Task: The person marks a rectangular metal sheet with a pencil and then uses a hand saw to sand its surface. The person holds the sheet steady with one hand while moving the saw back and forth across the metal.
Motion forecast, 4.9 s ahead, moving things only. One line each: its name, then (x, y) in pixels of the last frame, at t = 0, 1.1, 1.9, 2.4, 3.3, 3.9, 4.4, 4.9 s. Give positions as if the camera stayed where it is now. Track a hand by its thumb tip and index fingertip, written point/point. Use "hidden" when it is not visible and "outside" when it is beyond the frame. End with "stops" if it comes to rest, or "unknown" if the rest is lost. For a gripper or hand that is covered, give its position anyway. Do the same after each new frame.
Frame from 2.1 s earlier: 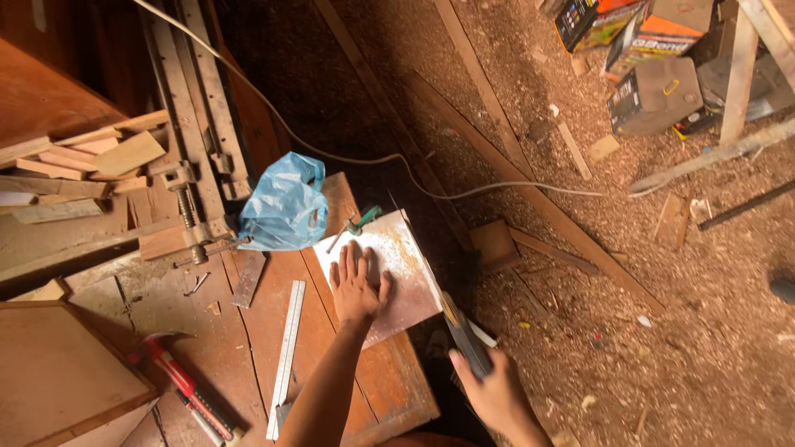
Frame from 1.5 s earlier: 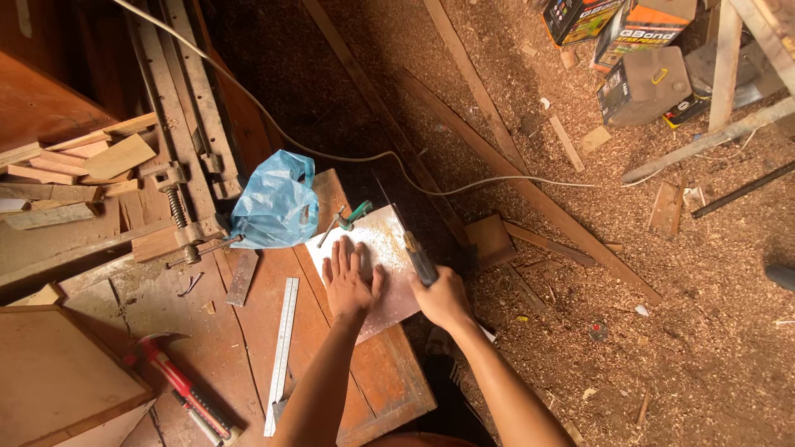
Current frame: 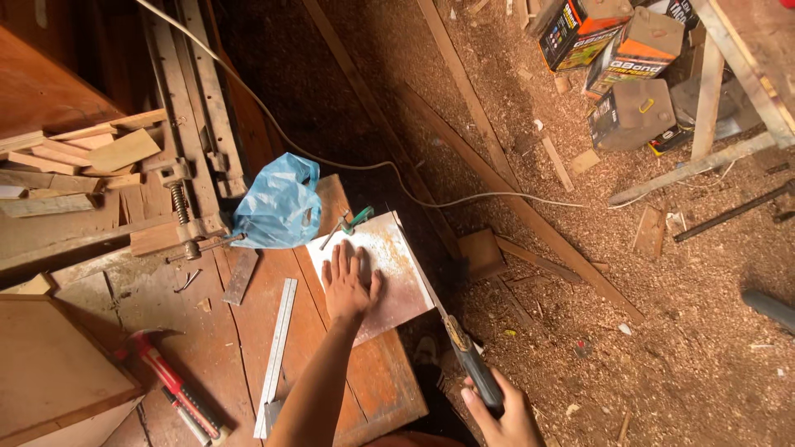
hand saw with dark handle: (457, 334) (462, 339) (466, 347) (422, 265) (446, 324) (421, 268) (451, 315) (449, 331)
right hand: (465, 391)/(467, 389) (472, 388)/(480, 406) (467, 390)/(472, 402) (425, 302)/(432, 319) (450, 366)/(457, 386) (424, 298)/(432, 315) (453, 347)/(465, 372) (456, 374)/(465, 391)

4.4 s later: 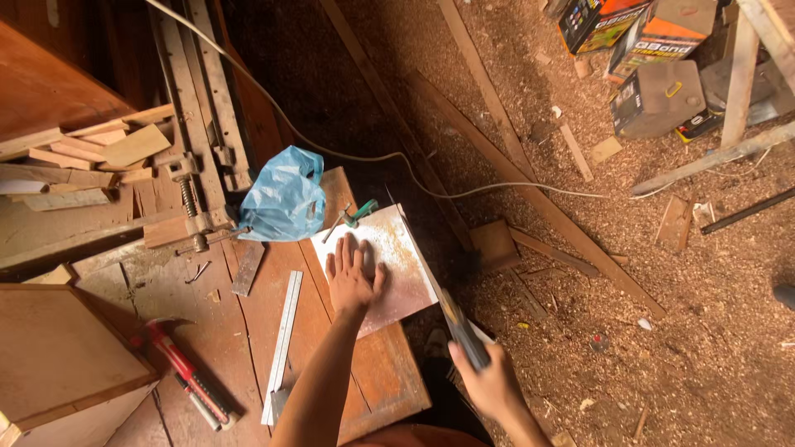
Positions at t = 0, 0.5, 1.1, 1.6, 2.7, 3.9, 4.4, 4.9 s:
hand saw with dark handle: (453, 314) (451, 330) (431, 283) (427, 281) (452, 340) (425, 274) (468, 373) (451, 332)
right hand: (455, 347)/(466, 373) (458, 374)/(467, 391) (432, 323)/(442, 342) (429, 319)/(438, 336) (459, 381)/(462, 365) (426, 311)/(432, 326) (476, 421)/(479, 429) (456, 375)/(462, 395)

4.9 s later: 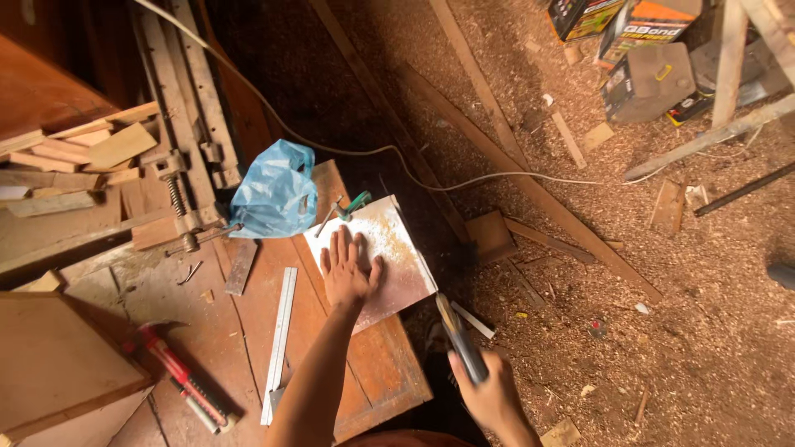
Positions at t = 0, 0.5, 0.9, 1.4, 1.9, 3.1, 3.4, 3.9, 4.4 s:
hand saw with dark handle: (448, 315) (423, 263) (473, 354) (427, 269) (455, 321) (449, 315) (450, 301) (442, 303) (419, 247)
right hand: (455, 357)/(462, 377) (427, 299)/(436, 318) (485, 402)/(485, 389) (428, 304)/(436, 323) (464, 363)/(470, 377) (455, 359)/(461, 374) (459, 341)/(471, 365) (446, 344)/(451, 347) (420, 279)/(434, 300)

